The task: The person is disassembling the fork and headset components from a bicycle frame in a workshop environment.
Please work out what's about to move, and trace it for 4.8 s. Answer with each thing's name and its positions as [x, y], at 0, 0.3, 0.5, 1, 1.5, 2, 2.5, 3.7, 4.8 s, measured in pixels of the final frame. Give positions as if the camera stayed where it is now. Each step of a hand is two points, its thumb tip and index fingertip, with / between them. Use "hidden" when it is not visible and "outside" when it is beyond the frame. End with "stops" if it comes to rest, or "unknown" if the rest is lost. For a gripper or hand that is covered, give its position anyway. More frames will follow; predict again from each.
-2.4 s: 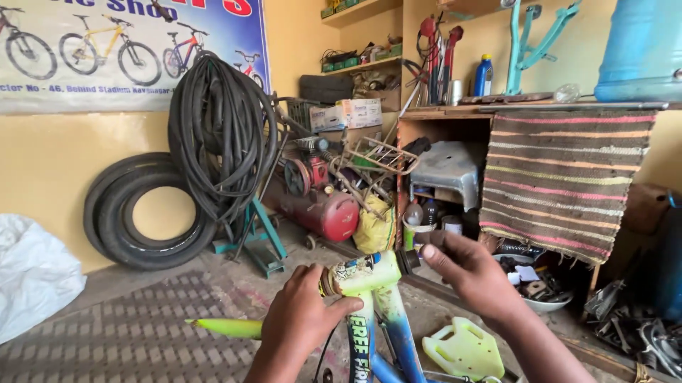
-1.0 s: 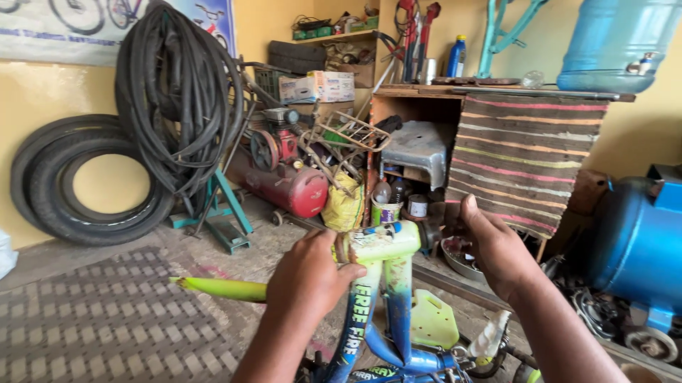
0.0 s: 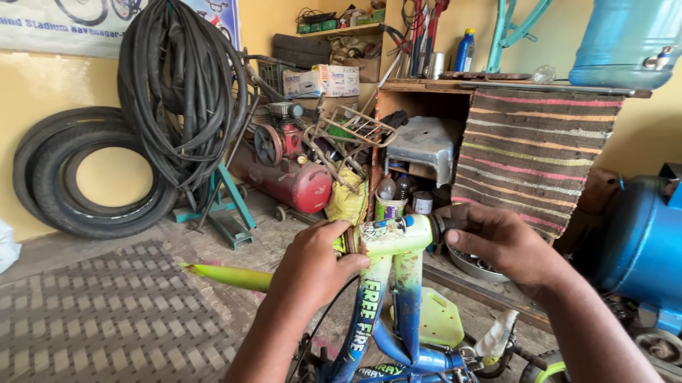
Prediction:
right hand: [448, 237]/[435, 217] [447, 241]/[437, 215] [450, 226]/[438, 217] [450, 227]/[440, 215] [446, 232]/[438, 217] [444, 237]/[437, 222] [443, 240]/[433, 212] [444, 237]/[435, 216] [448, 223]/[439, 218]

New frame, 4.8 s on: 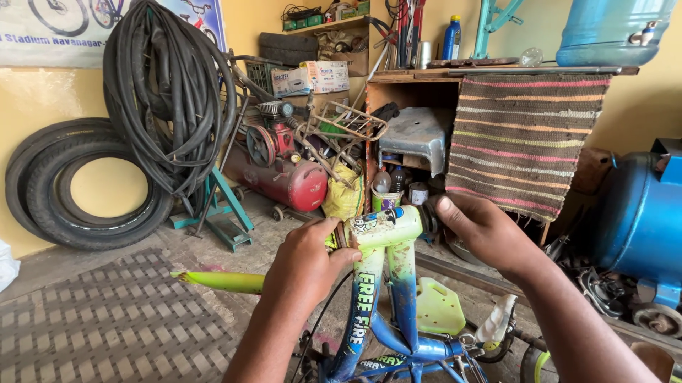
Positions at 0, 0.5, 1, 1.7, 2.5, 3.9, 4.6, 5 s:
left hand: [357, 254]/[340, 223] [359, 254]/[339, 218] [360, 255]/[339, 218] [361, 255]/[343, 223] [372, 246]/[342, 235] [368, 246]/[337, 227] stops

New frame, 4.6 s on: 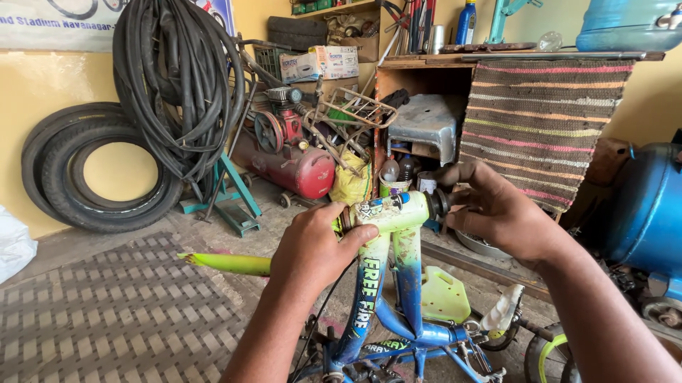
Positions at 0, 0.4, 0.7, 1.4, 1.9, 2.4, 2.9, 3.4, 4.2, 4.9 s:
right hand: [444, 209]/[436, 184] [445, 208]/[435, 194] [447, 200]/[436, 193] [451, 198]/[439, 187] [449, 206]/[435, 190] [444, 228]/[434, 197] [444, 228]/[434, 187] [441, 228]/[433, 188] [444, 220]/[436, 193] [452, 212]/[444, 186]

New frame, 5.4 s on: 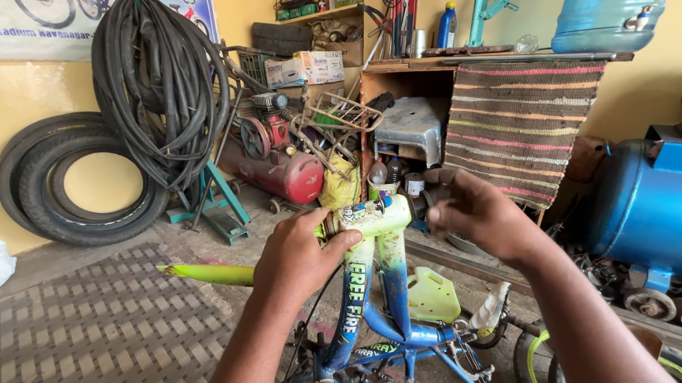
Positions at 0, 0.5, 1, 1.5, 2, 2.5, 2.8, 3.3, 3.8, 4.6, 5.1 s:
black threaded headset cup: [433, 204] [434, 203] [434, 204] [433, 205] [436, 206] [435, 204] [437, 204] [438, 204] [452, 209] stops
right hand: [434, 214]/[426, 186] [437, 206]/[426, 194] [438, 206]/[430, 195] [437, 203]/[431, 191] [434, 205]/[428, 198] [430, 205]/[419, 199] [437, 193]/[426, 197] [430, 204]/[419, 188] [431, 209]/[421, 187] [424, 216]/[415, 193] [417, 222]/[411, 191]

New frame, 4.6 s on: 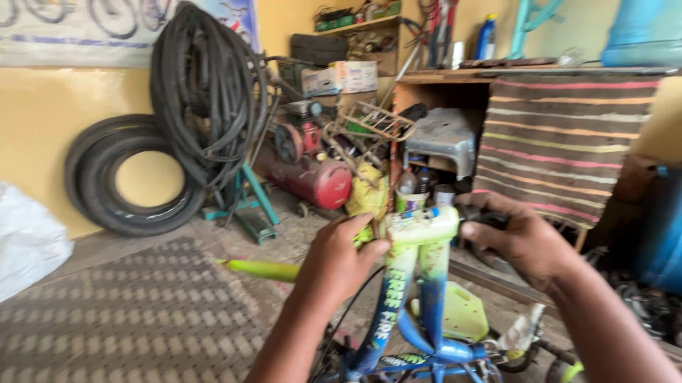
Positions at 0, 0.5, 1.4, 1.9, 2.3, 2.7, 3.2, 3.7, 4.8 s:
black threaded headset cup: [488, 221] [491, 223] [493, 222] [496, 221] [496, 222] [496, 223] [494, 226] [495, 223] [503, 226]

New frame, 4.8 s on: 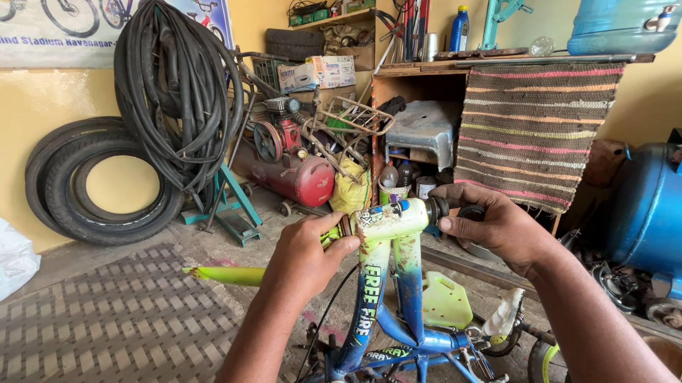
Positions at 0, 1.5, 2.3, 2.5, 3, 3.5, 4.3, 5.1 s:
blue and lime bicycle frame: [388, 321] [363, 341] [382, 311] [379, 311] [365, 324] [357, 345] [389, 325] [397, 323]
lime green bicycle fork: [260, 277] [255, 279] [258, 276] [255, 275] [232, 279] [249, 282] [269, 275] [274, 234]
black threaded headset cup: [471, 214] outside hidden hidden hidden outside hidden hidden
small dark headset bearing ring: hidden hidden [428, 206] [428, 204] [391, 373] outside hidden hidden
left hand: [356, 242]/[343, 210] [347, 235]/[338, 229] [351, 238]/[336, 203] [349, 239]/[337, 203] [331, 239]/[320, 214] [348, 237]/[335, 226] [365, 236]/[345, 209] [302, 248]/[295, 214]
right hand: [440, 223]/[432, 197] outside [416, 219]/[417, 187] [421, 218]/[419, 189] outside/[386, 369] outside [431, 215]/[453, 170] [433, 211]/[440, 182]

